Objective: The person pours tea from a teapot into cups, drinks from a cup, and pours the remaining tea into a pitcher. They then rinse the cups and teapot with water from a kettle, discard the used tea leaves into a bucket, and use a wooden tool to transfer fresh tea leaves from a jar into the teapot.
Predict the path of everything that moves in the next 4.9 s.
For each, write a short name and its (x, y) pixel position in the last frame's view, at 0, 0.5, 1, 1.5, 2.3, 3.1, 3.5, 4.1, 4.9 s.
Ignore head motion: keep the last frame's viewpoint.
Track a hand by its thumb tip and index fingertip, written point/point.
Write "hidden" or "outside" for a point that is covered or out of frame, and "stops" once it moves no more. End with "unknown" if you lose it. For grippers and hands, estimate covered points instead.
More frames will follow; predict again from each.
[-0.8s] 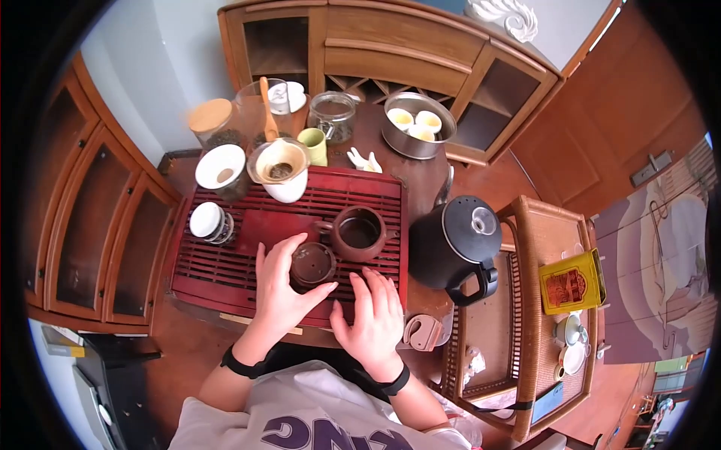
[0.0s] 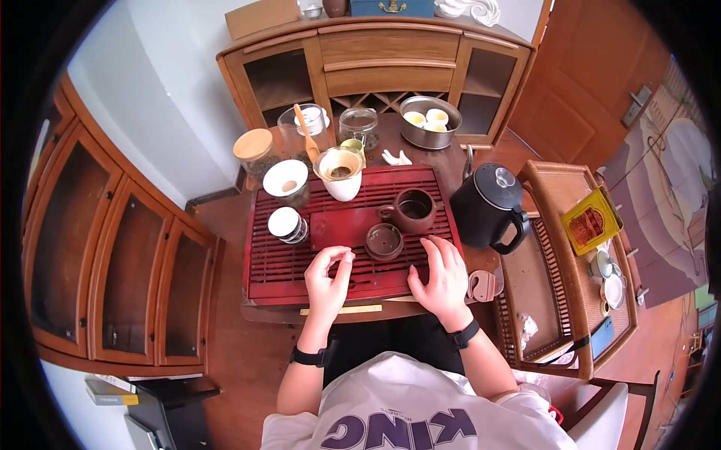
brown clay teapot lid: (384, 241) (384, 241) (384, 241) (384, 241) (379, 237) (377, 245) (410, 200) (419, 202) (416, 201)
left hand: (348, 255)/(348, 250) (353, 263)/(353, 260) (357, 268)/(355, 264) (350, 266)/(349, 279) (351, 260)/(347, 277) (351, 262)/(347, 278) (352, 262)/(344, 278) (350, 261)/(349, 277) (353, 263)/(344, 280)
right hand: (415, 267)/(425, 239) (415, 269)/(421, 243) (416, 269)/(418, 249) (418, 269)/(418, 257) (383, 272)/(372, 241) (388, 267)/(368, 246) (395, 222)/(406, 173) (406, 220)/(431, 199) (410, 218)/(428, 194)

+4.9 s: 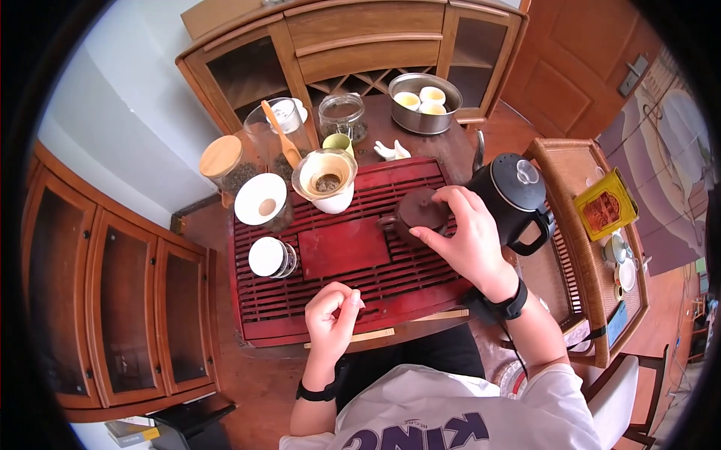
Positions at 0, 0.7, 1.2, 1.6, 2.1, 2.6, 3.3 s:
brown clay teapot lid: (424, 208) (413, 205) (415, 203) (413, 199) (415, 176) (426, 182) (426, 182)
brown clay teapot: (418, 220) (407, 216) (407, 215) (407, 214) (411, 191) (423, 192) (423, 192)
right hand: (419, 232)/(440, 201) (405, 232)/(403, 193) (402, 237)/(401, 197) (407, 239)/(395, 192) (408, 216)/(397, 164) (428, 298)/(427, 282) (485, 302)/(510, 274)

